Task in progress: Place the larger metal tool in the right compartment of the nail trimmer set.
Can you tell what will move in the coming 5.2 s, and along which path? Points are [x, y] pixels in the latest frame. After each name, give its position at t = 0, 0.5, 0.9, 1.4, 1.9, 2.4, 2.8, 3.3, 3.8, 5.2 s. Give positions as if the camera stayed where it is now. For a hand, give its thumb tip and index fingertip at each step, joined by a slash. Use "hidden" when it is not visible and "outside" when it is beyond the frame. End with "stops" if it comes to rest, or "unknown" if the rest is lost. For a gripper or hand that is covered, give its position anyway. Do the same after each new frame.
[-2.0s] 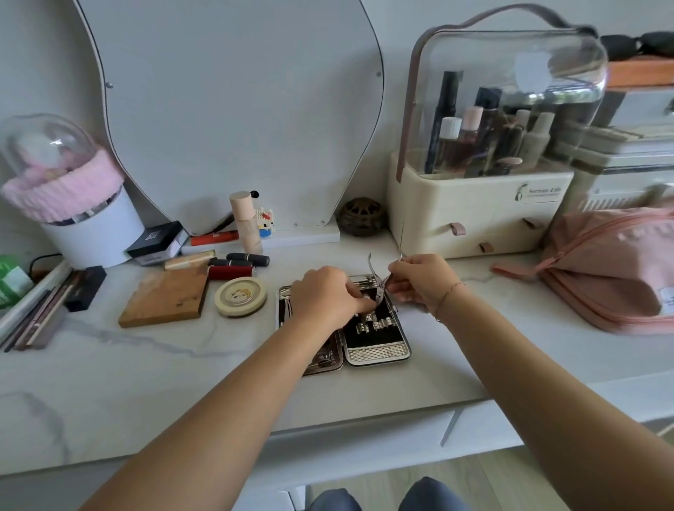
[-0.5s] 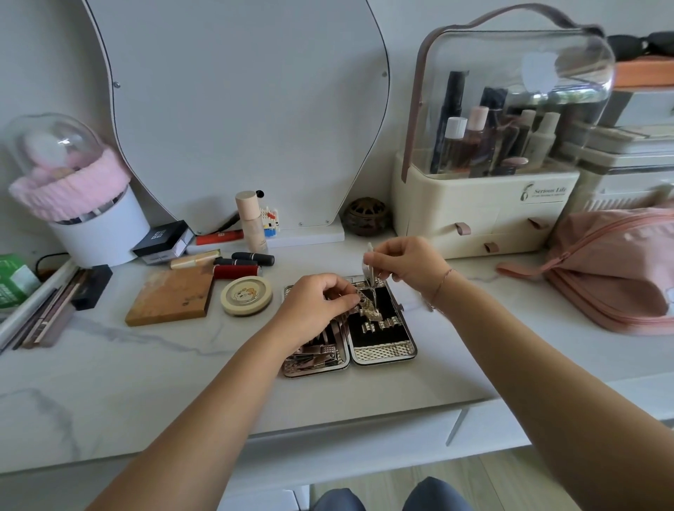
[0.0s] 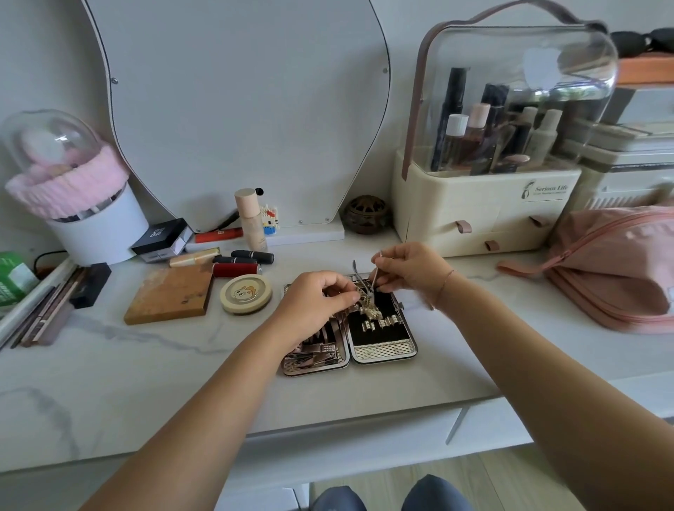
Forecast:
large metal cuticle nipper: [368, 298] [368, 300] [370, 302] [372, 304] [371, 305] [373, 313] [373, 312] [368, 315] [367, 316] [370, 310]
left hand: [360, 291]/[359, 289] [364, 285]/[363, 284] [364, 284]/[363, 284] [370, 283]/[367, 285] [365, 286]/[364, 278] [348, 298]/[380, 287] [354, 298]/[369, 288] [323, 324]/[326, 302] [323, 327]/[327, 302] [314, 315]/[326, 306]
right hand: [374, 263]/[372, 264] [374, 268]/[368, 264] [375, 266]/[366, 264] [378, 276]/[375, 273] [384, 290]/[375, 275] [393, 294]/[373, 293] [382, 296]/[366, 288] [375, 300]/[364, 293] [376, 300]/[364, 293] [417, 278]/[428, 284]

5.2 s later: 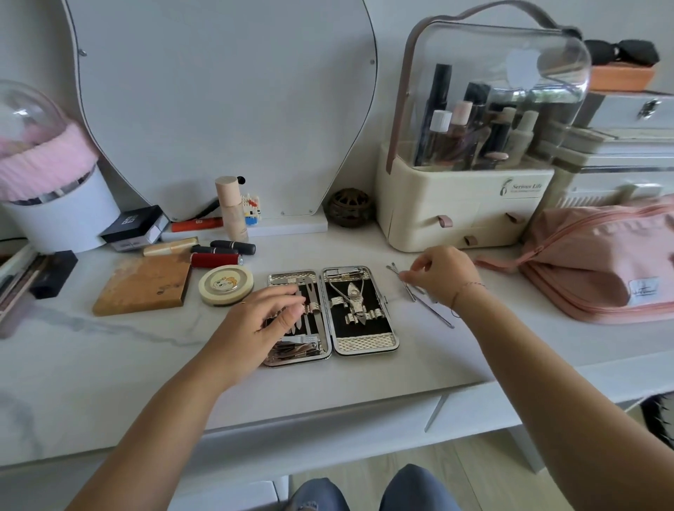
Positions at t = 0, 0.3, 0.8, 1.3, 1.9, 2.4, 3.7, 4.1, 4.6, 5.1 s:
slim metal pick with small head: [400, 274] [400, 275] [379, 272] [352, 276] [348, 298] [348, 301] [350, 312] stops
right hand: [400, 271]/[411, 277] [409, 276]/[418, 287] [374, 260]/[370, 260] [349, 262]/[352, 272] [340, 281]/[351, 286] [334, 279]/[339, 272] [354, 284]/[335, 276] [344, 273]/[330, 282] [334, 284]/[325, 281] [334, 283]/[329, 283]

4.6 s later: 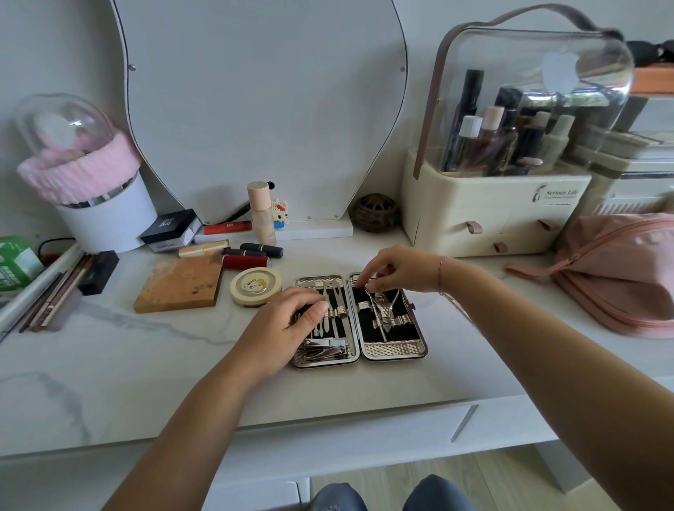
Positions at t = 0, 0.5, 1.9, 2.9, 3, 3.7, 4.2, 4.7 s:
slim metal manicure stick: hidden hidden [434, 288] [431, 286] [430, 284] [392, 267] [336, 281] [334, 292]
left hand: [325, 304]/[331, 296] [325, 303]/[330, 295] [325, 306]/[333, 296] [326, 303]/[334, 296] [323, 300]/[331, 295] [303, 285]/[315, 283] [288, 280]/[296, 283] [295, 285]/[302, 288]
right hand: [361, 289]/[351, 285] [361, 287]/[355, 287] [375, 344]/[375, 314] [427, 284]/[436, 285] [425, 280]/[433, 284] [384, 250]/[385, 253] [337, 262]/[327, 260] [330, 270]/[331, 268]

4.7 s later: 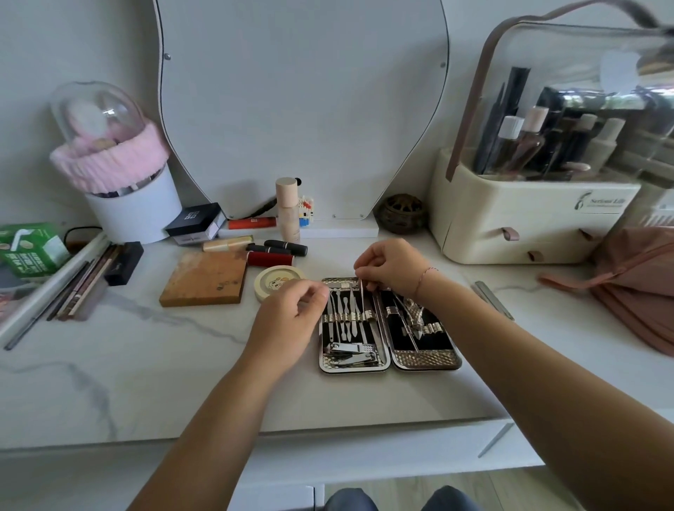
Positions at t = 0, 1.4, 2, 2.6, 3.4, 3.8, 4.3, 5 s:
slim metal manicure stick: [362, 295] [365, 316] hidden hidden hidden hidden hidden hidden
thin metal needle tool: hidden [491, 327] [359, 279] [327, 283] [325, 296] [327, 303] stops
left hand: [324, 286]/[330, 289] [325, 286]/[328, 290] [320, 282]/[328, 287] [316, 281]/[320, 298] [312, 275]/[321, 282] [311, 276]/[316, 279] [312, 276]/[316, 281] [314, 278]/[320, 284]
right hand: [357, 272]/[358, 270] [488, 321]/[497, 330] [362, 282]/[355, 261] [323, 278]/[326, 280] [328, 280]/[326, 277] [334, 273]/[322, 278] [334, 275]/[321, 280] [344, 287]/[319, 286]

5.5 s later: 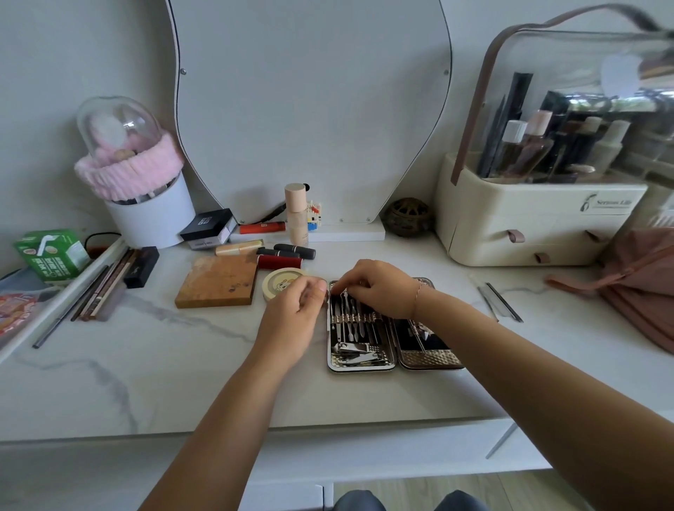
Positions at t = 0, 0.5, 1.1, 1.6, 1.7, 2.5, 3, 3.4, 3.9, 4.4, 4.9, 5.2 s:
short slim metal pick: [489, 303] [489, 303] [489, 303] [489, 303] [489, 303] [489, 303] [489, 303] [487, 303] [459, 297] [421, 287] [436, 307] [442, 325]
right hand: [349, 284]/[329, 290] [351, 279]/[330, 286] [349, 281]/[329, 287] [353, 282]/[331, 294] [351, 284]/[332, 295] [488, 297]/[503, 313] [495, 298]/[509, 310] [490, 290]/[490, 297] [455, 290]/[465, 304] [420, 283]/[414, 283] [431, 293]/[437, 301] [436, 316]/[440, 315]

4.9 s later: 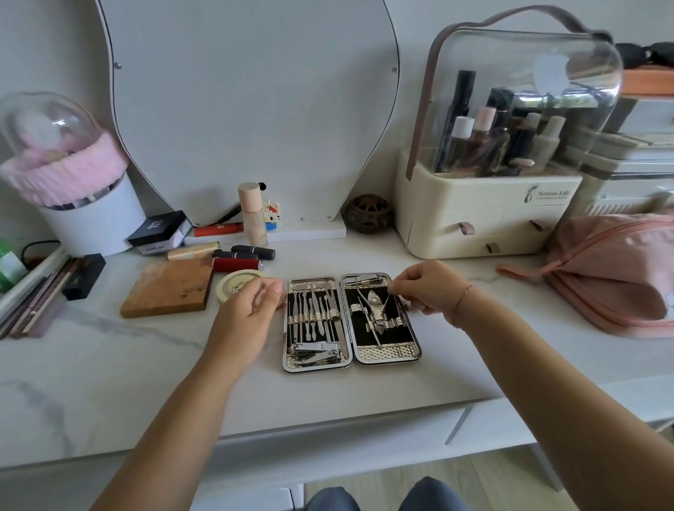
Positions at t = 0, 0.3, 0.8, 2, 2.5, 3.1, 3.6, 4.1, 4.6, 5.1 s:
short slim metal pick: [393, 301] [399, 319] [398, 319] [398, 319] hidden hidden hidden hidden hidden hidden
flat metal nail file: hidden hidden hidden [407, 280] [393, 299] [398, 313] [400, 327] stops
dark steel cuticle pusher: [458, 294] [458, 294] [458, 294] [458, 294] [458, 294] [458, 294] [458, 294] [458, 294] [458, 293] [393, 301]
left hand: [277, 283]/[286, 286] [279, 282]/[288, 287] [278, 282]/[288, 289] [276, 282]/[287, 288] [277, 281]/[288, 289] [290, 289]/[295, 285] stops
right hand: [388, 287]/[393, 295] [393, 310]/[396, 308] [405, 294]/[405, 285] [404, 284]/[406, 279] [389, 296]/[392, 294] [391, 310]/[391, 286] [391, 313]/[391, 303] [455, 290]/[463, 292] [458, 295]/[462, 304] [388, 286]/[389, 290]

